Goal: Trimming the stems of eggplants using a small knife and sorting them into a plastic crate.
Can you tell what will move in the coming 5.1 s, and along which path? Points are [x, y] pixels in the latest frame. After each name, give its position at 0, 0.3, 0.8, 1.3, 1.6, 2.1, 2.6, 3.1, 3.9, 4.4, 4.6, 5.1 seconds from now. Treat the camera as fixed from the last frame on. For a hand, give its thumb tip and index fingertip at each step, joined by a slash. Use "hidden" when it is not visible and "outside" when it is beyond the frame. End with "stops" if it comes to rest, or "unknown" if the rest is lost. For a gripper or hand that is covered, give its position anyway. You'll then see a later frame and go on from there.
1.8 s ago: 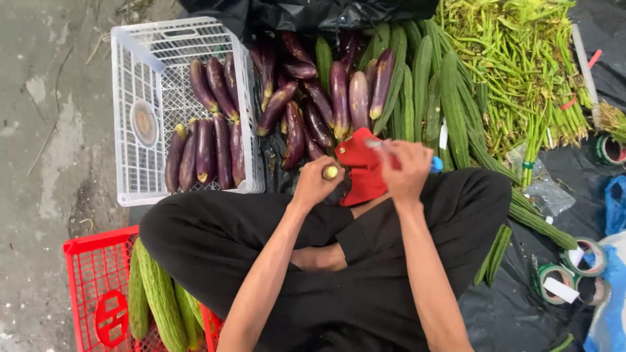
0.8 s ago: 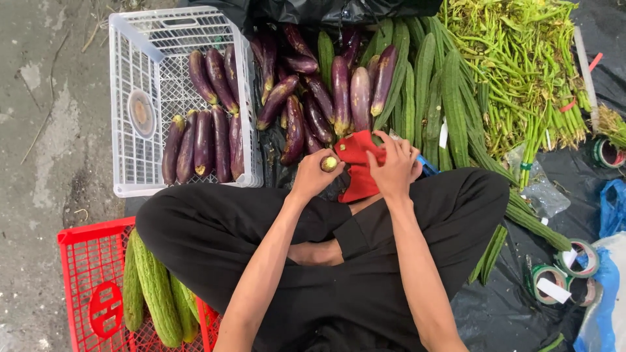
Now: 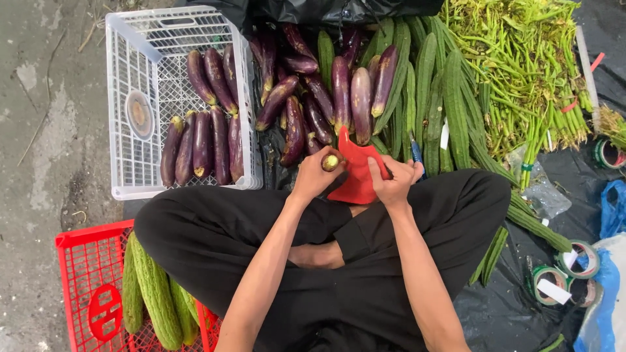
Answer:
purple eggplant: [330, 163] [329, 164] [335, 168] [339, 173] [342, 175] [342, 174] [342, 171] [341, 172] [346, 170] [345, 177] [343, 176] [332, 168]
red cloth: [357, 170] [357, 170] [342, 163] [345, 167] [354, 169] [363, 166] [368, 163] [347, 178] [356, 176] [354, 185] [349, 185] [338, 179]
left hand: [345, 168]/[339, 161] [345, 168]/[340, 160] [344, 176]/[338, 173] [347, 181]/[341, 171] [351, 182]/[341, 170] [353, 181]/[348, 166] [355, 178]/[346, 163] [354, 179]/[343, 165] [355, 181]/[347, 171] [350, 186]/[340, 176] [345, 186]/[338, 177] [336, 185]/[334, 168]
right hand: [371, 158]/[375, 162] [371, 157]/[375, 161] [341, 169]/[341, 165] [338, 177]/[340, 168] [352, 161]/[350, 163] [381, 132]/[373, 133] [396, 142]/[380, 126] [336, 188]/[343, 165] [355, 171]/[357, 173] [354, 181]/[352, 181] [351, 180]/[351, 184] [341, 173]/[335, 167]

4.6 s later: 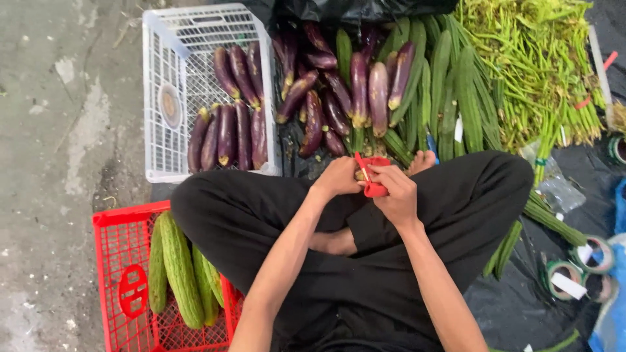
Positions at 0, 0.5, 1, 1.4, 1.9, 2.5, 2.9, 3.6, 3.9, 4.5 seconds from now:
purple eggplant: [359, 176] [349, 168] [349, 166] [351, 168] [357, 170] [354, 178] stops
right hand: [370, 176]/[370, 180] [361, 170]/[356, 163] [363, 173]/[358, 159] [367, 172]/[356, 156] [385, 163]/[366, 160] [362, 177]/[364, 172] [359, 180]/[362, 174] [365, 171]/[365, 166] [357, 180]/[362, 167] [364, 173]/[367, 171]

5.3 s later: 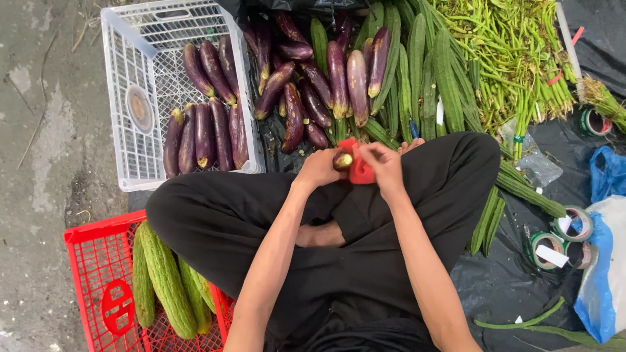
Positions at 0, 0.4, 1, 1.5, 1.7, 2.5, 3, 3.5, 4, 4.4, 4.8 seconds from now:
red cloth: [359, 163] [347, 171] [356, 166] [354, 170] [356, 168] [357, 170] [355, 169] [359, 159] stops
right hand: [361, 150]/[359, 150] [347, 162]/[343, 155] [353, 164]/[346, 158] [348, 170]/[348, 166] [350, 169]/[347, 166] [347, 174]/[346, 165] [347, 174]/[351, 166] [363, 151]/[362, 146] [358, 148]/[362, 129] [338, 163]/[343, 151] [338, 163]/[346, 148]

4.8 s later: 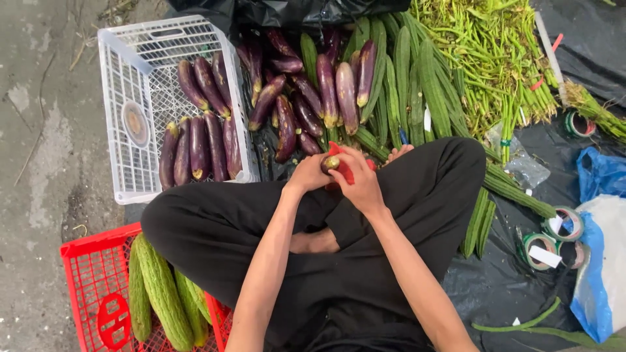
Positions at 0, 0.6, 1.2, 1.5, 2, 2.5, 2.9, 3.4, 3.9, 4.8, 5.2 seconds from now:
purple eggplant: [329, 164] [328, 156] [345, 157] [348, 177] [350, 189] [361, 178] [364, 190] [359, 192] [363, 176] [359, 187] [353, 187]
red cloth: [346, 163] [352, 164] [378, 153] [357, 165] [357, 159] [358, 152] [367, 165] [370, 169] [370, 158] [369, 169] [371, 171]
left hand: [338, 180]/[334, 165] [338, 170]/[328, 153] [360, 176]/[358, 161] [360, 198]/[347, 186] [370, 188]/[358, 185] [377, 189]/[363, 188] [371, 210]/[357, 209] [363, 210]/[351, 205] [353, 187]/[346, 166] [350, 201]/[344, 195] [359, 204]/[346, 198]
right hand: [329, 170]/[336, 155] [350, 157]/[370, 132] [383, 162]/[384, 146] [354, 161]/[350, 151] [371, 161]/[367, 157] [392, 152]/[380, 154] [402, 154]/[390, 166] [401, 156]/[407, 141] [401, 146]/[397, 152] [393, 152]/[401, 152] [402, 154]/[401, 155]

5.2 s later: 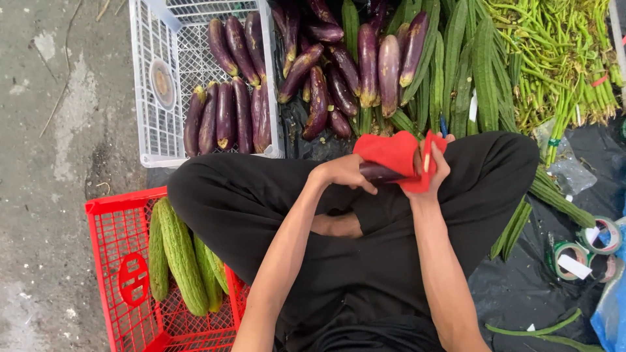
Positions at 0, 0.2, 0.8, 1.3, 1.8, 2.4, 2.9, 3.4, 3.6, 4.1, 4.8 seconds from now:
purple eggplant: [378, 172] [388, 156] [391, 181] [387, 148] [402, 160] [394, 163] [391, 169] [390, 171] [392, 179] [392, 170] [394, 162]
red cloth: [399, 156] [400, 138] [397, 159] [377, 143] [379, 153] [384, 147] [387, 149] [386, 150] [385, 153] [383, 150] [390, 147]
left hand: [383, 192]/[368, 182] [380, 171]/[371, 159] [397, 202]/[391, 190] [386, 175]/[376, 170] [383, 199]/[380, 190] [397, 177]/[388, 184] [397, 178]/[390, 184] [398, 179]/[393, 184] [396, 192]/[385, 191] [402, 176]/[388, 186] [403, 176]/[377, 165]
right hand: [437, 142]/[435, 143] [450, 135]/[417, 114] [434, 162]/[451, 128] [393, 136]/[393, 135] [397, 165]/[388, 159] [435, 142]/[414, 136] [432, 139]/[415, 142] [429, 141]/[412, 144] [428, 148]/[413, 154] [425, 140]/[410, 141] [447, 137]/[421, 135]

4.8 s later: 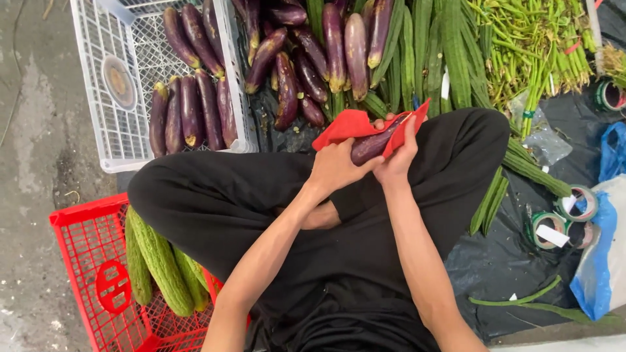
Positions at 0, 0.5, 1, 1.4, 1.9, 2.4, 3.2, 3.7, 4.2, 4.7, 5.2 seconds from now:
purple eggplant: [372, 146] [377, 167] [376, 154] [374, 147] [372, 151] [346, 151] [355, 143] [345, 137] [315, 140] [342, 142] [354, 131]
red cloth: [367, 130] [369, 140] [372, 130] [372, 128] [364, 134] [361, 130] [366, 143] [352, 149] [335, 163] [348, 162] [365, 143]
left hand: [380, 160]/[355, 150] [386, 165]/[372, 182] [390, 161]/[362, 158] [384, 158]/[353, 147] [370, 139]/[367, 173] [365, 142]/[350, 116] [353, 121]/[368, 124] [350, 132]/[349, 132] [336, 123]/[326, 138] [358, 118]/[355, 132] [365, 124]/[363, 115]
right hand: [423, 116]/[397, 115] [419, 132]/[414, 107] [408, 120]/[411, 122] [398, 117]/[402, 119] [383, 124]/[382, 127] [336, 144]/[349, 128] [331, 170]/[346, 145] [346, 172]/[344, 160] [355, 159]/[338, 166] [398, 142]/[354, 138] [396, 116]/[379, 122]

